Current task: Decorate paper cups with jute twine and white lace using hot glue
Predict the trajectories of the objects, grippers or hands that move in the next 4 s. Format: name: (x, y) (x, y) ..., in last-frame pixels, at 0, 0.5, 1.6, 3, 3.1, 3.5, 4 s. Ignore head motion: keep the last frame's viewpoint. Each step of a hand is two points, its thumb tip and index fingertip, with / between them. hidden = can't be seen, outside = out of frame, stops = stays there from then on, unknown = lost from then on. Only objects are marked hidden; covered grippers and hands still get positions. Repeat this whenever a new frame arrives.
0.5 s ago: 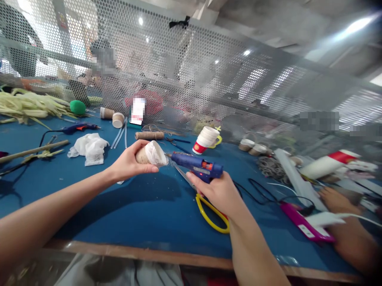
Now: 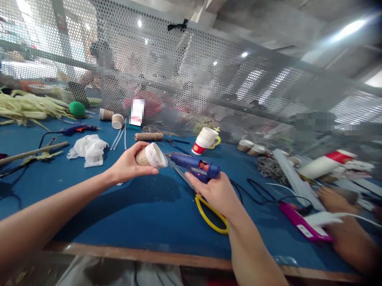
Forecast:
blue hot glue gun: (198, 167) (195, 167) (205, 162) (196, 161) (198, 162) stops

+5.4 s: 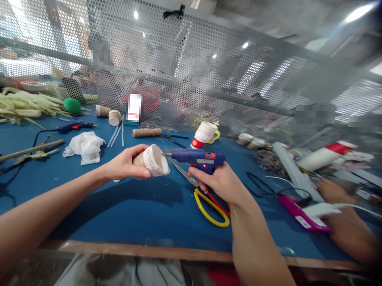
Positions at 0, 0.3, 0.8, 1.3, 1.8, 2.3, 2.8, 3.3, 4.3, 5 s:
blue hot glue gun: (201, 159) (202, 160) (201, 161) (202, 162) (201, 159) (200, 160) (205, 158) (202, 160) (207, 154) (203, 159)
left hand: (153, 175)/(155, 156) (153, 175)/(155, 156) (154, 174)/(155, 156) (154, 176)/(156, 157) (153, 177)/(157, 157) (152, 179)/(156, 157) (153, 175)/(154, 148) (153, 178)/(154, 152) (155, 176)/(150, 146) (156, 176)/(154, 147)
right hand: (189, 168)/(192, 175) (189, 171)/(198, 181) (189, 172)/(199, 180) (189, 173)/(205, 186) (190, 171)/(199, 180) (189, 173)/(194, 178) (191, 168)/(196, 177) (190, 171)/(199, 182) (194, 164)/(196, 174) (189, 168)/(194, 179)

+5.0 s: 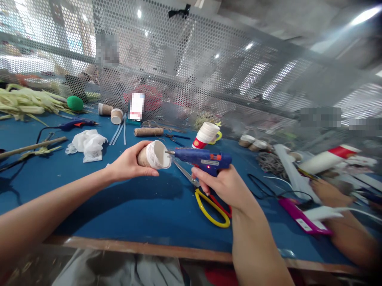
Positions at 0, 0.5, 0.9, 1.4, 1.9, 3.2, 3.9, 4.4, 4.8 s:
twine-wrapped paper cup with white lace: (155, 156) (156, 162) (155, 157) (153, 153) (153, 153) (150, 149) (154, 150) (154, 151) (156, 155)
blue hot glue gun: (206, 159) (206, 158) (212, 157) (207, 160) (205, 161) (207, 160) (200, 152) (205, 155) (202, 161)
left hand: (158, 175)/(156, 146) (157, 182)/(161, 157) (158, 173)/(159, 151) (159, 170)/(153, 145) (160, 170)/(153, 144) (156, 164)/(149, 139) (157, 166)/(156, 142) (158, 166)/(155, 145) (158, 170)/(156, 150)
right hand: (191, 168)/(197, 179) (194, 168)/(198, 177) (197, 168)/(201, 178) (193, 168)/(205, 184) (192, 168)/(204, 183) (192, 171)/(203, 186) (192, 159)/(190, 166) (190, 163)/(190, 171) (190, 170)/(203, 184)

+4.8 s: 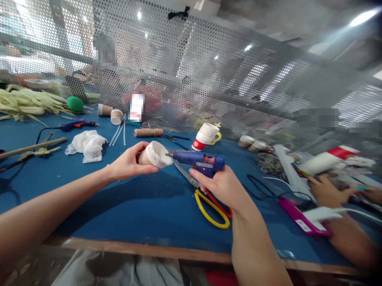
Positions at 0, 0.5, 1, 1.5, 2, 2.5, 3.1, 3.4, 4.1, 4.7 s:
blue hot glue gun: (201, 161) (204, 159) (202, 160) (197, 154) (194, 154) (196, 158) (197, 158) (197, 159) (193, 153) (194, 158)
left hand: (158, 170)/(156, 150) (156, 176)/(157, 154) (157, 178)/(157, 154) (160, 173)/(154, 146) (159, 170)/(152, 145) (159, 174)/(153, 148) (158, 175)/(154, 149) (158, 175)/(154, 149) (158, 166)/(153, 142) (157, 166)/(152, 148)
right hand: (190, 170)/(203, 185) (193, 169)/(198, 179) (191, 171)/(198, 181) (187, 159)/(185, 170) (182, 161)/(181, 172) (183, 166)/(188, 177) (186, 168)/(190, 176) (186, 168)/(190, 178) (185, 159)/(182, 167) (181, 166)/(185, 176)

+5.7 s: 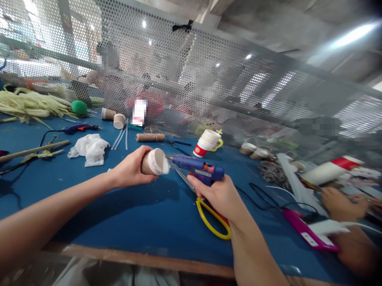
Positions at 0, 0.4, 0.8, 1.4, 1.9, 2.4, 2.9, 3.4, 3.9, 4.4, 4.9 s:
twine-wrapped paper cup with white lace: (155, 162) (155, 161) (154, 161) (154, 162) (154, 164) (155, 167) (154, 161) (153, 158) (153, 158) (152, 156) (152, 155)
left hand: (156, 176)/(154, 154) (157, 176)/(154, 153) (157, 176)/(154, 153) (156, 177)/(154, 153) (156, 180)/(156, 155) (156, 183)/(157, 157) (155, 177)/(156, 150) (157, 175)/(154, 149) (157, 175)/(155, 149) (156, 173)/(153, 147) (156, 170)/(152, 146)
right hand: (188, 176)/(195, 185) (187, 176)/(196, 188) (187, 177)/(198, 189) (190, 177)/(201, 192) (194, 177)/(210, 197) (193, 180)/(205, 194) (192, 180)/(205, 196) (191, 177)/(198, 187) (190, 176)/(198, 188) stops

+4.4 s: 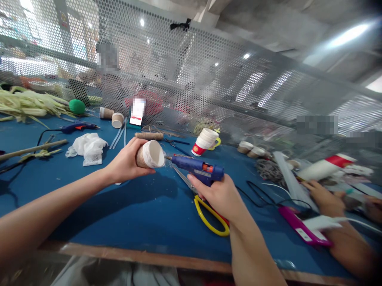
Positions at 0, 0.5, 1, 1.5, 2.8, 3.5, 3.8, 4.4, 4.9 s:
blue hot glue gun: (199, 168) (199, 169) (199, 170) (200, 170) (192, 160) (200, 163) (200, 164) (201, 163) (204, 164)
left hand: (155, 171)/(151, 146) (154, 169)/(150, 144) (153, 167)/(149, 144) (153, 167)/(148, 143) (158, 171)/(154, 146) (158, 178)/(154, 150) (158, 178)/(154, 151) (157, 176)/(154, 148) (155, 168)/(152, 146)
right hand: (188, 175)/(197, 187) (188, 176)/(196, 188) (189, 177)/(193, 185) (188, 180)/(199, 193) (181, 167)/(179, 176) (186, 171)/(185, 177) (186, 172)/(188, 181) (188, 173)/(188, 179) (190, 173)/(194, 182)

